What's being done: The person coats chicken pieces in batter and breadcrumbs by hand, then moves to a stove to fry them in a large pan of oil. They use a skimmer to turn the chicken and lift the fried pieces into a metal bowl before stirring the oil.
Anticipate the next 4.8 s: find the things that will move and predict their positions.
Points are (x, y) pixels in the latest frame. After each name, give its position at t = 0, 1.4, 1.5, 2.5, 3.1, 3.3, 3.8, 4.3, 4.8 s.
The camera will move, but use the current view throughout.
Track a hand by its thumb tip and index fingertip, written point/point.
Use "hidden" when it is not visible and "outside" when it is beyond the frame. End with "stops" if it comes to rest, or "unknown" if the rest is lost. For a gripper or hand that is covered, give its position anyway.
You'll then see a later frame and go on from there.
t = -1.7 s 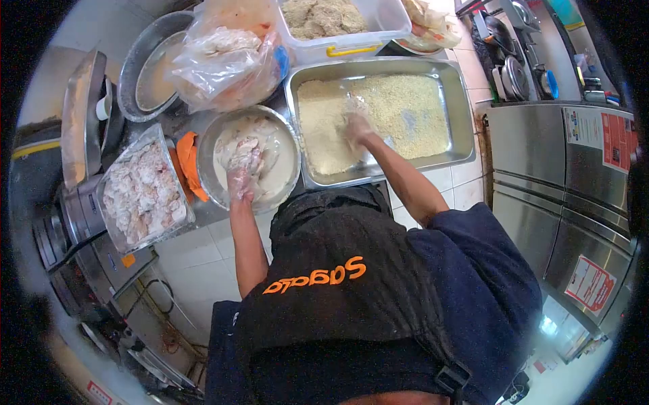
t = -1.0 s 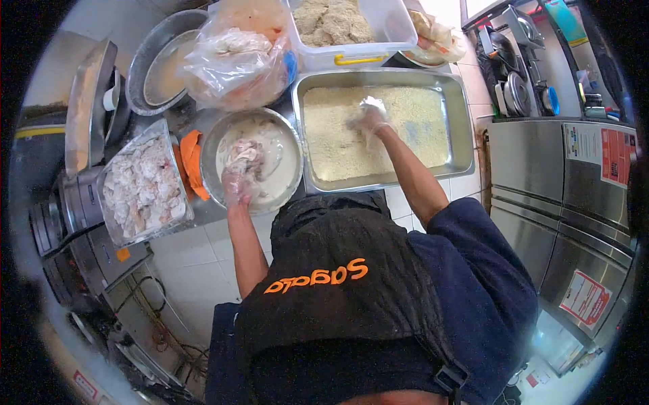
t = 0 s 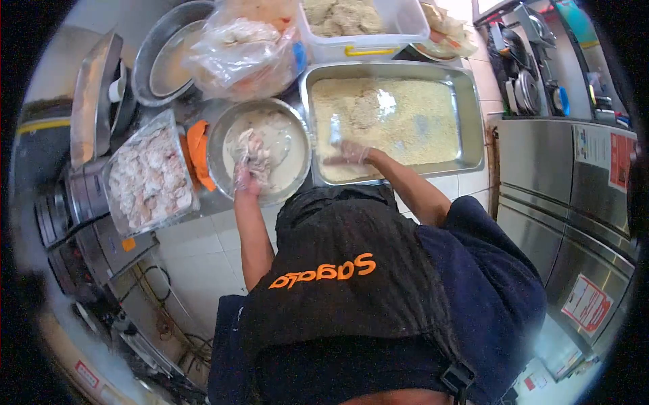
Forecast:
raw chicken piece: (253, 150) (252, 150) (250, 149) (289, 118) (355, 128) (355, 128) (355, 128) (339, 129) (347, 139)
left hand: (244, 148)/(252, 141) (249, 148)/(247, 136) (248, 149)/(245, 135) (311, 116)/(312, 111) (262, 148)/(262, 142) (256, 158)/(254, 156) (270, 174)/(268, 167) (269, 229)/(277, 213) (270, 243)/(273, 238)
right hand: (329, 164)/(333, 148) (364, 117)/(368, 107) (366, 115)/(368, 106) (370, 143)/(366, 137) (389, 139)/(397, 138) (343, 158)/(349, 156) (375, 110)/(381, 109) (329, 122)/(335, 113) (355, 144)/(355, 123)

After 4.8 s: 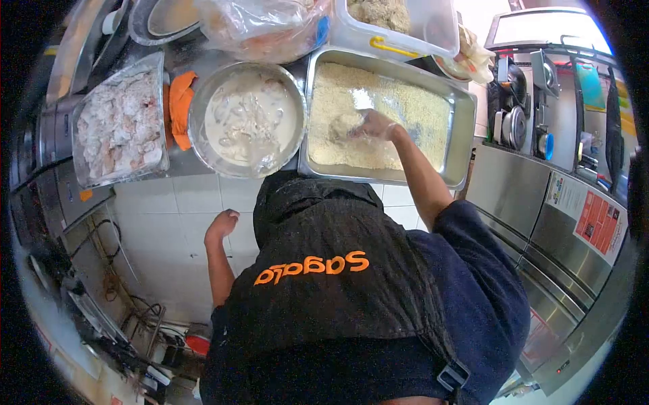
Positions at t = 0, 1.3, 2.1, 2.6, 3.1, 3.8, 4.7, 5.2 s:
raw chicken piece: (344, 128) (347, 91) (357, 110) (367, 110) (361, 109) (361, 125) (352, 135) (348, 140)
left hand: (236, 217)/(240, 213) (313, 160)/(309, 158) (319, 168)/(314, 168) (318, 171)/(312, 168) (319, 175)/(313, 174) (318, 172)/(314, 172) (317, 171)/(312, 172) (316, 170)/(308, 165)
right hand: (351, 136)/(355, 114) (334, 88)/(338, 81) (353, 97)/(362, 87) (362, 91)/(367, 93) (350, 94)/(357, 93) (350, 85)/(356, 81) (324, 114)/(335, 93) (351, 143)/(354, 137)

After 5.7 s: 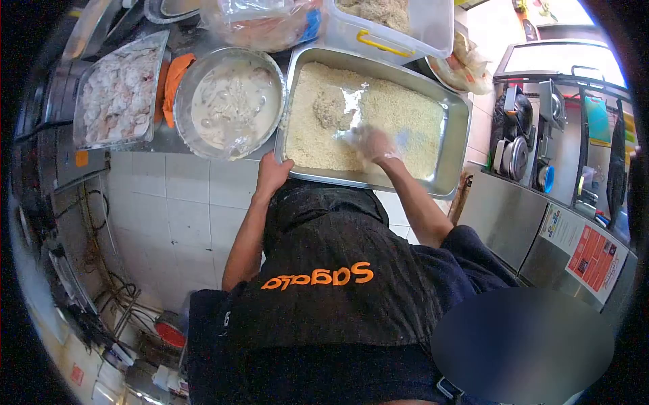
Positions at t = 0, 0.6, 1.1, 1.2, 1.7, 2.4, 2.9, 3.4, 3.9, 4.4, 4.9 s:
raw chicken piece: (331, 107) (331, 109) (347, 108) (350, 108) (375, 108) hidden hidden hidden hidden hidden hidden
left hand: (290, 161)/(286, 156) (290, 160)/(286, 155) (291, 162)/(286, 155) (291, 161)/(284, 155) (290, 161)/(285, 154) (285, 174)/(275, 187) (290, 174)/(280, 182) (404, 176)/(380, 140) (357, 108)/(360, 103) (303, 209)/(317, 197) (170, 305)/(179, 291)
right hand: (341, 144)/(351, 136) (325, 105)/(332, 101) (336, 97)/(338, 84) (332, 96)/(332, 82) (391, 97)/(389, 93) (392, 118)/(393, 109) (383, 112)/(385, 105) (366, 86)/(366, 71) (358, 109)/(355, 97) (317, 165)/(321, 158) (182, 215)/(187, 211)

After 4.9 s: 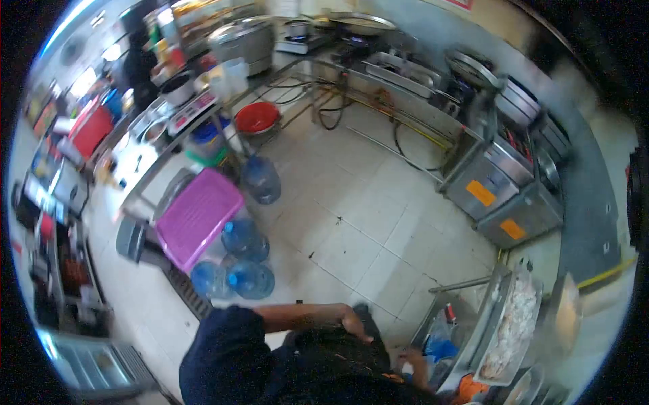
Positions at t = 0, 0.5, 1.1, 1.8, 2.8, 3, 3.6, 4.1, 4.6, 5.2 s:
large long-handled skimmer: hidden hidden hidden hidden (411, 47) (411, 47) (406, 46) (416, 17) (382, 22) (368, 26)
left hand: (368, 341)/(364, 341) (345, 160)/(340, 168) (408, 116)/(404, 120) (487, 155)/(482, 158) (410, 140)/(408, 143) (382, 136)/(381, 141) (340, 91)/(342, 95) (328, 66)/(328, 70) (332, 67)/(333, 68) (335, 64)/(333, 66)
right hand: (404, 352)/(401, 351) (412, 227)/(410, 232) (427, 216)/(425, 217) (472, 217)/(469, 217) (484, 135)/(479, 138) (454, 83)/(449, 86) (404, 55)/(403, 59) (407, 34)/(410, 38) (388, 23)/(391, 25) (374, 18)/(376, 21)

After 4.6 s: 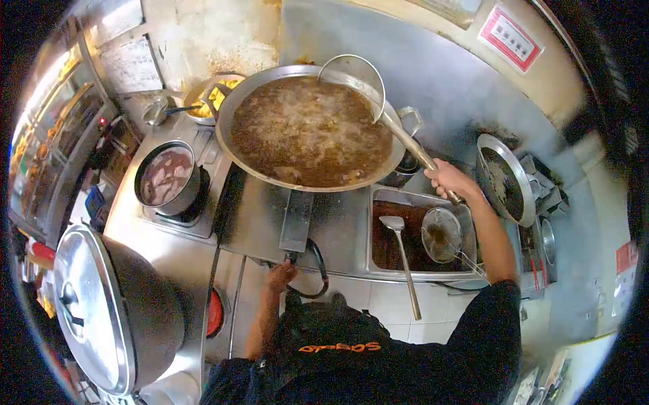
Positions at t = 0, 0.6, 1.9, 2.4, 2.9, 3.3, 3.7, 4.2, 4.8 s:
large long-handled skimmer: (367, 104) (349, 145) (317, 149) (317, 136) (319, 140) (343, 157) (344, 158) stops
batch of fried chicken pieces: hidden (307, 141) (278, 121) (294, 105) (310, 117) (339, 124) (327, 120) (330, 123) (337, 122)
left hand: (288, 266)/(289, 266) (292, 261)/(290, 266) (293, 261)/(289, 265) (291, 257)/(289, 260) (290, 258)/(286, 267) (288, 260)/(289, 263) (291, 259)/(295, 263) (356, 280)/(359, 285) (413, 263)/(410, 248)
right hand: (429, 171)/(431, 167) (424, 203)/(420, 199) (367, 188)/(356, 191) (361, 178)/(362, 184) (379, 219)/(367, 208) (406, 274)/(393, 250) (404, 284)/(394, 256) (405, 285)/(395, 257) (404, 286)/(398, 265)

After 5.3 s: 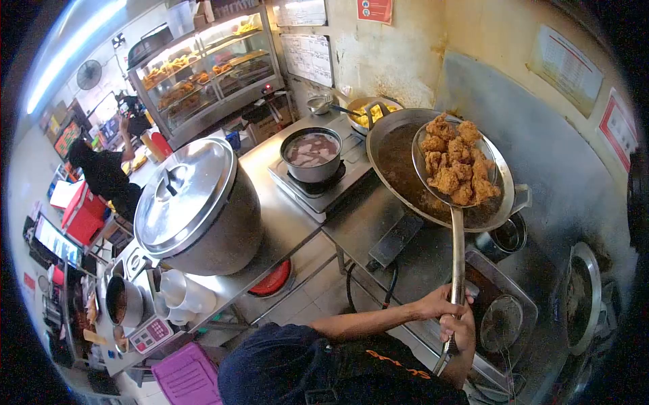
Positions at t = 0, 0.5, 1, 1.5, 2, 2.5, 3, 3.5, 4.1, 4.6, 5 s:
large long-handled skimmer: (456, 202) (458, 207) (478, 210) (542, 273) (530, 327) (522, 264) (528, 268) (527, 271) (530, 270) (521, 267) (519, 263)
batch of fried chicken pieces: (457, 160) (459, 165) (479, 174) (555, 235) (546, 300) (533, 241) (540, 244) (542, 250) (545, 252) (536, 242) (531, 237)
small wire-handled mesh strainer: (502, 323) (502, 323) (502, 323) (502, 323) (502, 323) (502, 323) (502, 323) (505, 326) (499, 324) (515, 332) (552, 315)
left hand: (463, 310)/(469, 294) (462, 314)/(471, 298) (495, 306)/(493, 297) (510, 391)/(521, 383) outside/(501, 403) (513, 314)/(511, 319) (512, 315)/(509, 319) (512, 315)/(510, 320) (506, 311)/(506, 314) (503, 311)/(505, 316) (453, 298)/(455, 306)
right hand: (446, 319)/(453, 296) (449, 322)/(452, 303) (479, 321)/(478, 317) (504, 404)/(513, 376) outside (499, 321)/(501, 323) (498, 321)/(502, 321) (518, 353)/(522, 353) (478, 394)/(470, 393) (452, 393)/(455, 391) (478, 372)/(482, 369)

